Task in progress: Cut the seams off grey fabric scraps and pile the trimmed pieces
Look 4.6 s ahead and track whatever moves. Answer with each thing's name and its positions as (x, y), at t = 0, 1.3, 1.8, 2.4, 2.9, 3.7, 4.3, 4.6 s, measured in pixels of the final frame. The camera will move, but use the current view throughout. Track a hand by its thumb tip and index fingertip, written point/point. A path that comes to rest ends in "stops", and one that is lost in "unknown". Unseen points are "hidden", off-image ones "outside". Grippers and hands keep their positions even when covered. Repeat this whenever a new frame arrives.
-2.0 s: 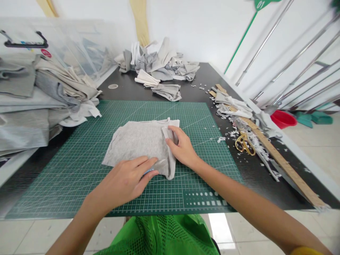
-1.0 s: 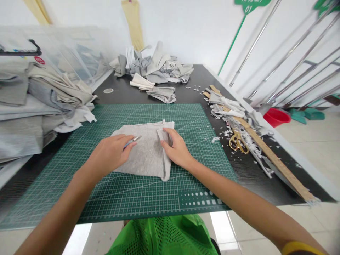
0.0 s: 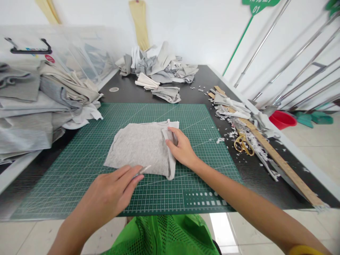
small blue-handled thread snips: (141, 171) (107, 155) (148, 167) (140, 144) (128, 146) (153, 161) (131, 149) (128, 143)
left hand: (139, 180)/(144, 170) (113, 158)/(116, 152) (148, 175)/(151, 166) (143, 147)/(141, 139) (133, 148)/(132, 141) (155, 164)/(157, 155) (135, 152)/(134, 146) (130, 148)/(129, 141)

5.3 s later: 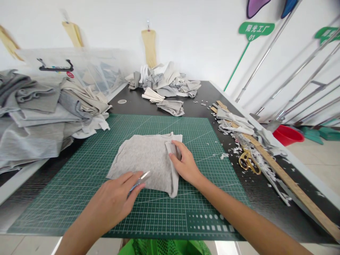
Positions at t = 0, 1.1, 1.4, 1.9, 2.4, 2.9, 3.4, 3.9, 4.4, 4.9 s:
small blue-handled thread snips: (140, 181) (125, 157) (147, 174) (148, 154) (150, 163) (153, 174) (148, 158) (127, 164) (150, 175) (143, 159)
left hand: (142, 186)/(146, 174) (129, 159)/(128, 155) (148, 178)/(149, 169) (148, 157)/(147, 153) unknown

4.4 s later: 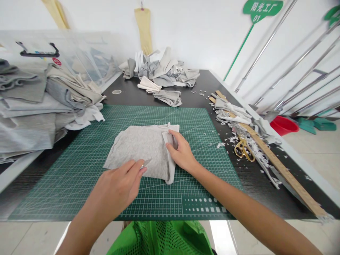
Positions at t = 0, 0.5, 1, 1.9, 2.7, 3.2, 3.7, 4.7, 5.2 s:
small blue-handled thread snips: (145, 164) (138, 149) (119, 148) (146, 161) (123, 147) (126, 168) (145, 166) (139, 156) (148, 165)
left hand: (143, 172)/(145, 164) (139, 154)/(139, 147) (122, 151)/(120, 146) (145, 169)/(146, 161) (125, 151)/(123, 144) (130, 173)/(130, 161) (146, 170)/(146, 159) (141, 162)/(141, 155) (143, 170)/(149, 161)

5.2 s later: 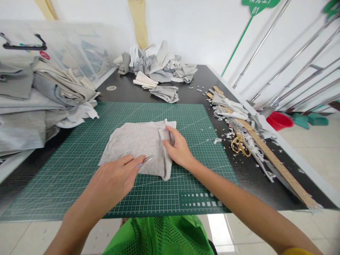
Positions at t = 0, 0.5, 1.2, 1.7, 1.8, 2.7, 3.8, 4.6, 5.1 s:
small blue-handled thread snips: (144, 161) (142, 162) (138, 159) (140, 161) (141, 160) (154, 158) (116, 149) (150, 151) (123, 142)
left hand: (139, 166)/(146, 157) (145, 166)/(145, 156) (140, 167)/(141, 157) (141, 167)/(142, 155) (141, 167)/(142, 157) (154, 165)/(154, 156) (120, 154)/(118, 147) (150, 157)/(149, 150) (128, 144)/(125, 141)

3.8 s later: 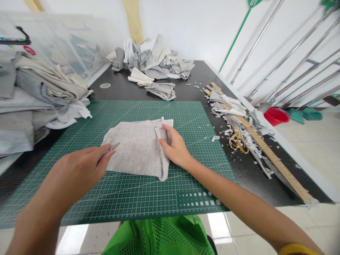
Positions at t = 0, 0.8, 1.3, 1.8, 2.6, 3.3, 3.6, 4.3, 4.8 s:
small blue-handled thread snips: (109, 150) (145, 152) (117, 143) (127, 146) (145, 151) (109, 147) (119, 149) (142, 155) (133, 146)
left hand: (113, 155)/(112, 148) (146, 158)/(145, 150) (122, 145)/(119, 141) unknown

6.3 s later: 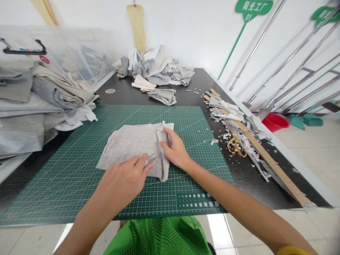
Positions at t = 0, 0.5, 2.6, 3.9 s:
small blue-handled thread snips: (149, 161) (146, 165) hidden (137, 153)

